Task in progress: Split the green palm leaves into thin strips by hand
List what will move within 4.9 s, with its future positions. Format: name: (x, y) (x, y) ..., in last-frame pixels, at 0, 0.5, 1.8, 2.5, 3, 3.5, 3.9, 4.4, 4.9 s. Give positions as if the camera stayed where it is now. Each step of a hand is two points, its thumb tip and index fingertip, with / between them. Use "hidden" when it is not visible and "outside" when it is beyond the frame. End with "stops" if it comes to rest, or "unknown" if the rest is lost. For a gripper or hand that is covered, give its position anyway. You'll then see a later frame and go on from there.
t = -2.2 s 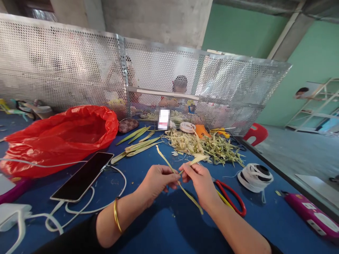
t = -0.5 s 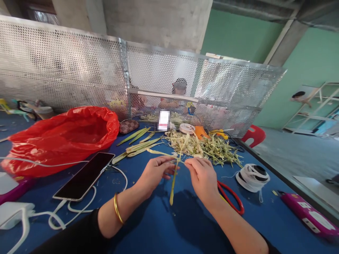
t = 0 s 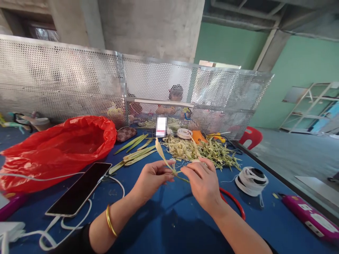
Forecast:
pale green knotted palm leaf strips: (175, 173) (173, 177) (164, 177) (168, 182) (175, 185) (177, 181) (168, 176) (169, 178) (178, 182)
left hand: (175, 177)/(175, 163) (178, 176)/(178, 174) (167, 169)/(171, 172) (174, 175)/(176, 178) (180, 176)/(179, 183) (183, 183)/(183, 179) (174, 172)/(173, 170) (175, 178)/(175, 175) (182, 184)/(185, 187)
right hand: (190, 171)/(181, 172) (185, 173)/(179, 174) (172, 193)/(171, 200) (169, 195)/(165, 199) (180, 176)/(180, 179) (181, 174)/(180, 176) (177, 180)/(177, 180) (174, 188)/(168, 189) (185, 175)/(184, 180)

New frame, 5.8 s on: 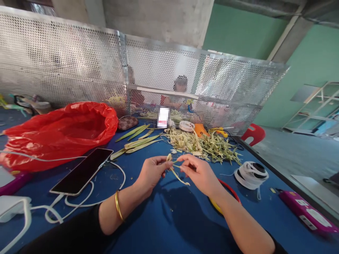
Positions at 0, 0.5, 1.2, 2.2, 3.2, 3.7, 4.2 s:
pale green knotted palm leaf strips: (171, 163) (173, 166) (174, 166) (177, 175) (181, 178) (170, 163) (164, 158)
left hand: (175, 161)/(174, 162) (177, 164)/(175, 168) (175, 165)/(174, 168) (179, 176)/(179, 179) (186, 181)/(181, 188) (176, 164)/(173, 171) (169, 155)/(169, 161)
right hand: (182, 168)/(178, 164) (184, 160)/(181, 162) (181, 169)/(186, 177) (178, 166)/(179, 170) (186, 155)/(184, 157) (179, 166)/(178, 170) (181, 180)/(177, 180)

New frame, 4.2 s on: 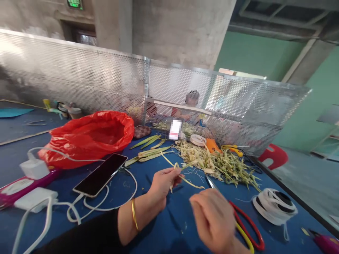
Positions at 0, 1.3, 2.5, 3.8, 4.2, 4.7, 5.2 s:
pale green knotted palm leaf strips: (177, 171) (187, 178) (183, 175) (190, 189) (195, 194) (198, 208) (186, 171)
left hand: (182, 168)/(182, 174) (191, 177)/(192, 181) (186, 172)/(185, 172) (196, 191)/(193, 194) (202, 202)/(200, 211) (203, 209)/(201, 218) (190, 175)/(192, 173)
right hand: (195, 197)/(191, 196) (182, 185)/(179, 200) (196, 180)/(192, 190) (202, 171)/(205, 187) (191, 185)/(195, 191) (195, 181)/(200, 191) (197, 185)/(195, 189)

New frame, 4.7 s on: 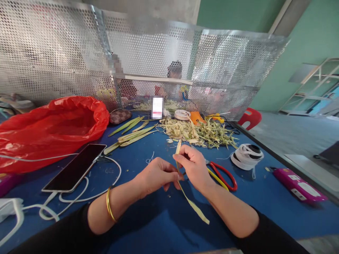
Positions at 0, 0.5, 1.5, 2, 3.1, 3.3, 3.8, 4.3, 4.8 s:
pale green knotted palm leaf strips: (179, 176) (165, 146) (164, 150) (166, 154) (169, 157) (171, 162) (173, 163) (172, 161) (171, 157)
left hand: (183, 177)/(182, 185) (169, 149)/(171, 147) (168, 152)/(168, 148) (169, 152)/(169, 153) (169, 148)/(174, 157) (176, 158)/(174, 162) (177, 162)/(176, 165) (177, 158)/(175, 164) (175, 156)/(173, 161)
right hand: (175, 154)/(180, 162) (176, 157)/(174, 161) (164, 168)/(166, 176) (172, 158)/(173, 168) (178, 146)/(174, 150) (179, 146)/(176, 152) (182, 145)/(179, 152) (180, 145)/(178, 152) (183, 141)/(181, 154)

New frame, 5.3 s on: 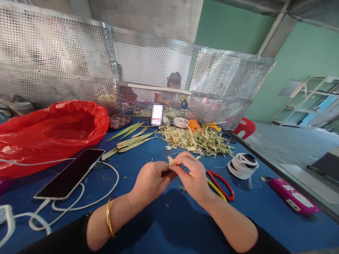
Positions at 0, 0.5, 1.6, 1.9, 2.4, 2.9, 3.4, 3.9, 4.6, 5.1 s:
pale green knotted palm leaf strips: (171, 163) (164, 158) (165, 165) (168, 161) (164, 162) (171, 165) (170, 163) (163, 159) (171, 165) (168, 164)
left hand: (176, 172)/(172, 182) (167, 151)/(170, 161) (169, 163)/(170, 170) (168, 161)/(173, 161) (170, 160)/(171, 161) (174, 164)/(176, 163) (174, 163)/(176, 162) (167, 159)/(167, 157) (175, 169)/(177, 167) (175, 167)/(175, 167)
right hand: (173, 165)/(172, 169) (184, 153)/(181, 155) (172, 172)/(168, 175) (174, 168)/(171, 170) (169, 173)/(162, 172) (174, 161)/(179, 170) (173, 161)/(174, 169) (172, 169)/(166, 169) (178, 160)/(177, 165) (177, 162)/(175, 158)

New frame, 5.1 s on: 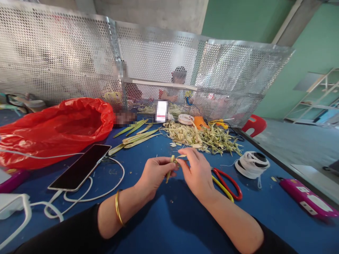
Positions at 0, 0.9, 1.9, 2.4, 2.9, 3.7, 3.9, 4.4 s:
pale green knotted palm leaf strips: (173, 161) (169, 155) (174, 158) (173, 158) (173, 160) (177, 167) (179, 174) (183, 175)
left hand: (179, 164)/(179, 163) (173, 155)/(172, 154) (176, 159)/(173, 159) (175, 158)/(172, 158) (175, 160)/(173, 160) (178, 170)/(179, 171) (178, 176)/(181, 180) (185, 180)/(188, 183)
right hand: (181, 158)/(180, 155) (178, 156)/(176, 161) (180, 158)/(178, 166) (180, 164)/(183, 173) (182, 168)/(186, 174) (178, 160)/(179, 161) (177, 161)/(181, 167) (186, 149)/(188, 156)

